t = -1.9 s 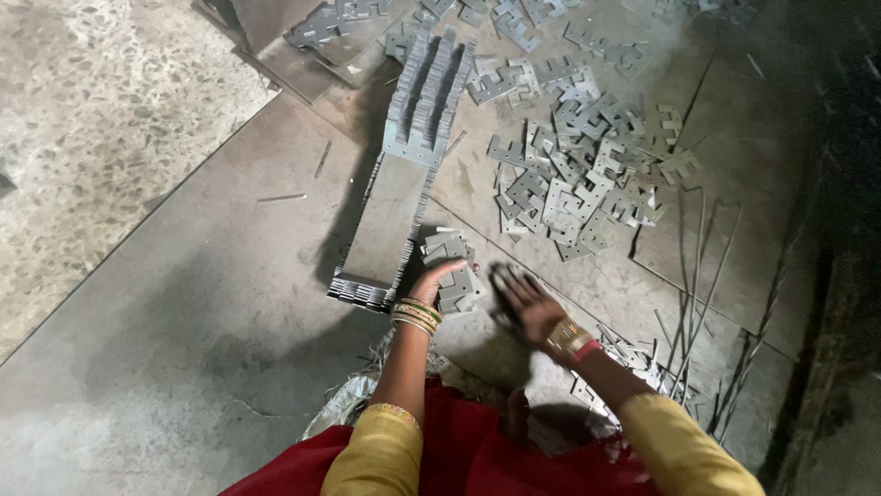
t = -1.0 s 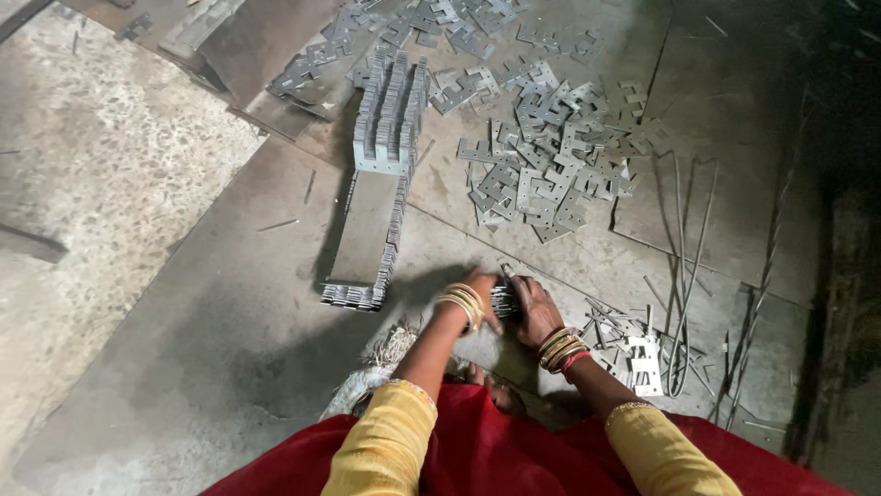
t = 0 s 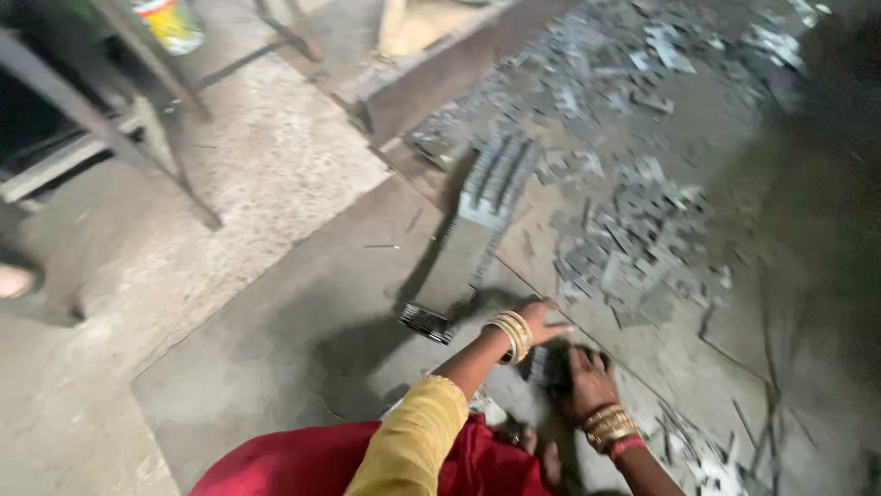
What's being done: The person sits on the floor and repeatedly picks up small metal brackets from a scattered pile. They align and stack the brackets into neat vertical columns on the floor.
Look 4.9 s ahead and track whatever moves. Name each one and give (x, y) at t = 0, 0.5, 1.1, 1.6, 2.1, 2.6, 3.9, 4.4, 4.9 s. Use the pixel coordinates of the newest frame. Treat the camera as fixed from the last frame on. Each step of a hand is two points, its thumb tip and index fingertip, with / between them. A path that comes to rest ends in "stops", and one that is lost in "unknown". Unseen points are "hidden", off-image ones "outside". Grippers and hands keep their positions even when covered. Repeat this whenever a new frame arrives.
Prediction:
stack of E-shaped metal plates: (551, 365) (558, 352) (465, 266) (481, 229) (489, 227) stops
bent metal rod: (768, 372) (768, 372) (768, 372) (768, 372) (768, 372) (795, 387) hidden (734, 260) (706, 360)
left hand: (575, 330)/(558, 305) (462, 350)/(455, 311) (461, 345)/(457, 320) (452, 344)/(460, 321) (467, 342)/(463, 314) (469, 345)/(463, 311) (467, 341)/(465, 304) (468, 341)/(464, 307) (466, 347)/(469, 310)
right hand: (555, 390)/(573, 343) (552, 366)/(570, 344) (471, 286)/(479, 244) (469, 247)/(479, 203) (537, 275)/(565, 241) (772, 446)/(792, 460) (726, 320)/(772, 304) (714, 312)/(731, 312) (693, 446)/(712, 422)

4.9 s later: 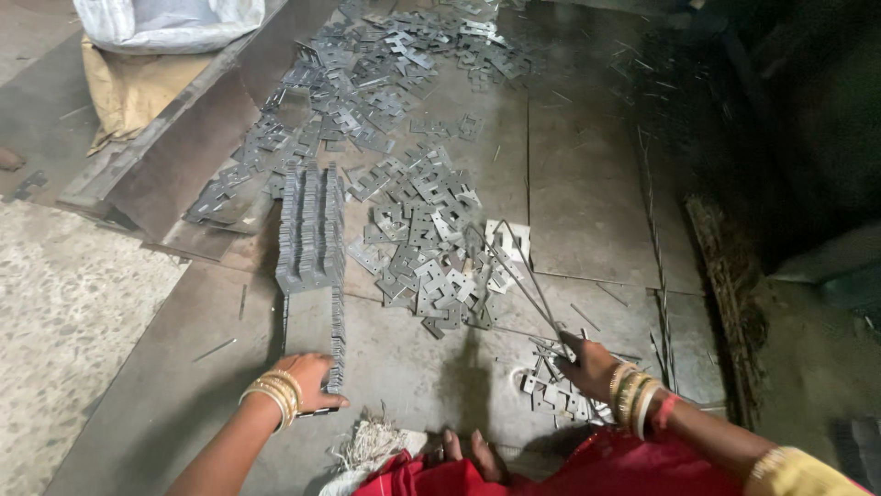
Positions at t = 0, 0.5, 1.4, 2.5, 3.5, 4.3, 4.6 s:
bent metal rod: (530, 289) (425, 214) (509, 326) (582, 260) (586, 283) stops
left hand: (345, 405)/(330, 365) (331, 454)/(322, 409) (372, 484)/(373, 436) (397, 463)/(405, 420) (429, 339)/(416, 327) (427, 331)/(416, 325) (427, 330)/(421, 323)
right hand: (557, 358)/(559, 330) (451, 262)/(452, 238) (551, 379)/(541, 349) (593, 346)/(597, 312) (497, 351)/(484, 327) (482, 332)/(480, 317) (479, 329)/(474, 316)

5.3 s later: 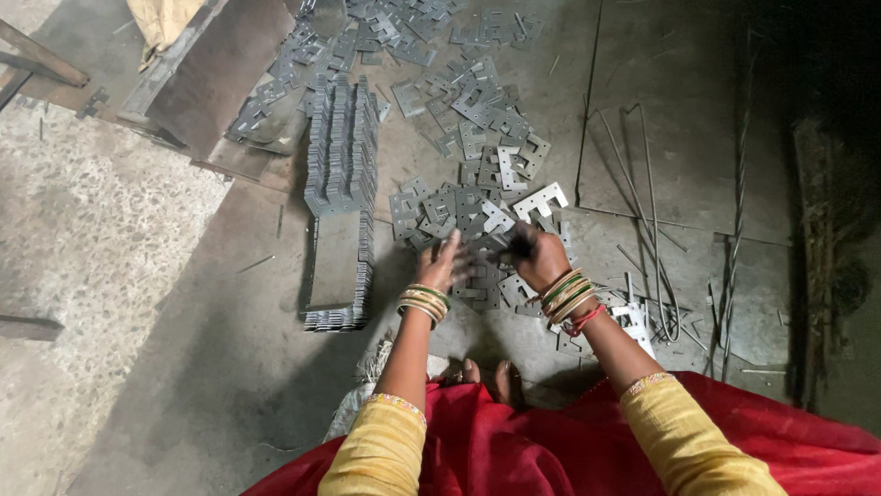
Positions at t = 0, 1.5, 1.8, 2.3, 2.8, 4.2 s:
stack of E-shaped metal plates: (468, 269) (455, 269) (450, 269) (452, 266) (455, 268) (435, 269)
left hand: (456, 237)/(465, 244) (430, 243)/(455, 245) (421, 244)/(453, 246) (423, 242)/(454, 247) (420, 240)/(449, 245) (414, 242)/(441, 249)
right hand: (510, 262)/(505, 247) (512, 250)/(504, 236) (501, 261)/(487, 229) (498, 250)/(511, 233) (493, 251)/(497, 242) (548, 246)/(537, 229)

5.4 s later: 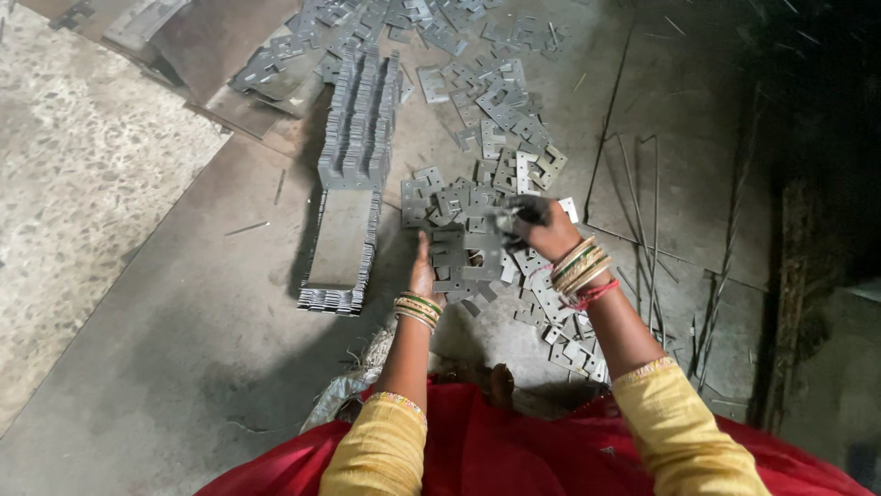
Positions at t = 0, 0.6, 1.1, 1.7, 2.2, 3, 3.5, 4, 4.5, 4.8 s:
stack of E-shaped metal plates: (446, 262) (450, 264) (454, 264) (458, 263) (461, 267) (477, 270) (480, 271) (477, 271) (486, 274) (484, 274)
shiny E-shaped metal plate: (564, 211) (564, 211) (564, 211) (564, 211) (564, 211) (545, 220) hidden hidden hidden hidden
left hand: (419, 232)/(452, 238) (419, 231)/(453, 225) (418, 234)/(459, 235) (426, 230)/(462, 230) (433, 236)/(462, 237) (453, 232)/(484, 243) (460, 238)/(480, 247) (450, 230)/(483, 247) (474, 237)/(488, 244) (470, 234)/(494, 246)
right hand: (514, 221)/(507, 205) (564, 266)/(549, 245) (554, 255)/(549, 249) (563, 254)/(572, 241) (521, 231)/(520, 220) (554, 230)/(542, 211) (573, 256)/(563, 237) (560, 242)/(550, 210) (567, 239)/(562, 224) (527, 262)/(530, 244)

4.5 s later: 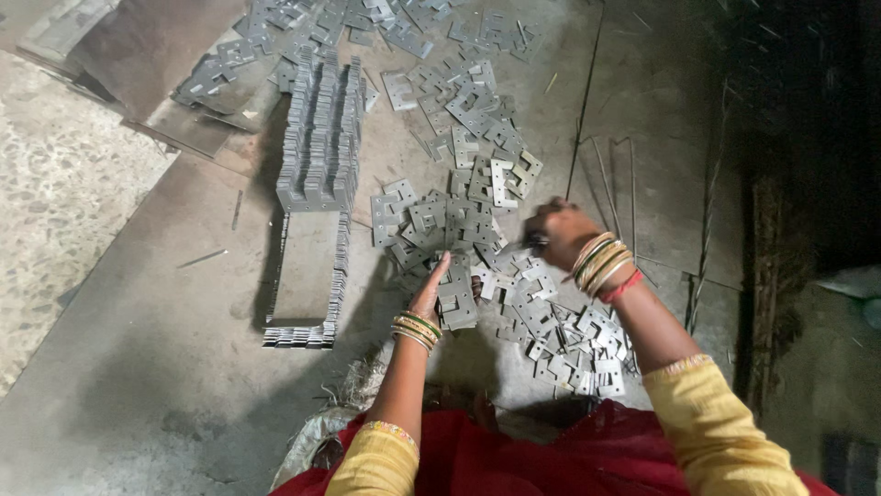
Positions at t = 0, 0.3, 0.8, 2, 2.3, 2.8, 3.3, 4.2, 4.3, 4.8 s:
stack of E-shaped metal plates: (457, 292) (455, 294) (442, 293) (450, 301) (454, 298) (444, 293) (450, 289) (440, 285) (447, 284) (441, 287)
left hand: (443, 255)/(458, 260) (438, 254)/(465, 262) (424, 255)/(451, 268) (428, 264)/(433, 261) (435, 262)/(443, 265) (444, 264)/(457, 266) (433, 256)/(457, 262) (416, 253)/(433, 251) (428, 260)/(433, 253) (432, 272)/(449, 268)
right hand: (538, 252)/(532, 237) (499, 278)/(501, 259) (504, 272)/(507, 261) (511, 311)/(543, 282) (511, 287)/(517, 279) (528, 278)/(555, 255) (520, 256)/(517, 238) (512, 264)/(511, 255) (506, 270)/(503, 259) (495, 277)/(506, 266)

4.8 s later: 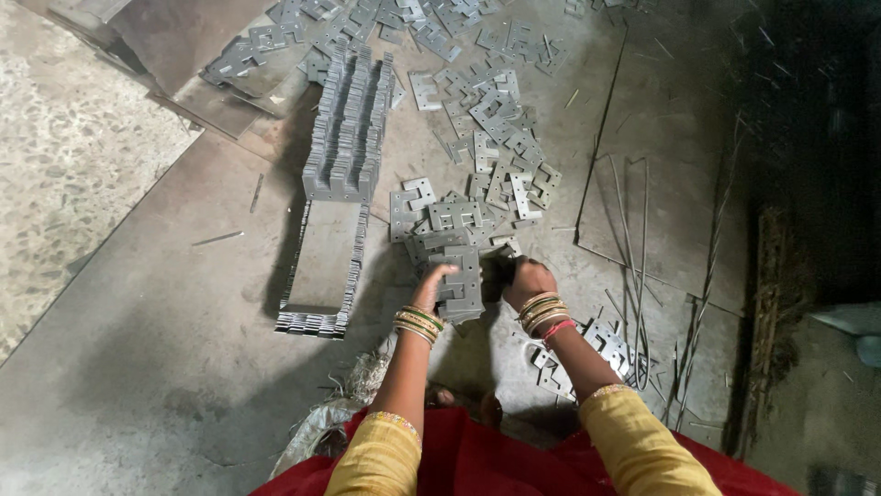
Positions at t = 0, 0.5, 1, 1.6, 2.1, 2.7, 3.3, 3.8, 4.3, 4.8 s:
stack of E-shaped metal plates: (458, 284) (461, 287) (455, 287) (460, 289) (443, 282) (425, 288) (407, 288) (404, 286) (397, 283) (400, 280)
left hand: (453, 268)/(467, 266) (457, 260)/(468, 260) (450, 260)/(451, 251) (457, 264)/(468, 263) (432, 256)/(450, 262) (414, 255)/(433, 258) (401, 268)/(420, 268) (388, 262)/(407, 263) stops
right hand: (508, 279)/(519, 269) (511, 257)/(527, 244) (527, 261)/(527, 252) (546, 279)/(560, 253) (503, 269)/(508, 251) (490, 273)/(510, 259) (466, 235)/(451, 209) (458, 233)/(463, 227) (442, 268)/(447, 248) (464, 244)/(456, 214)

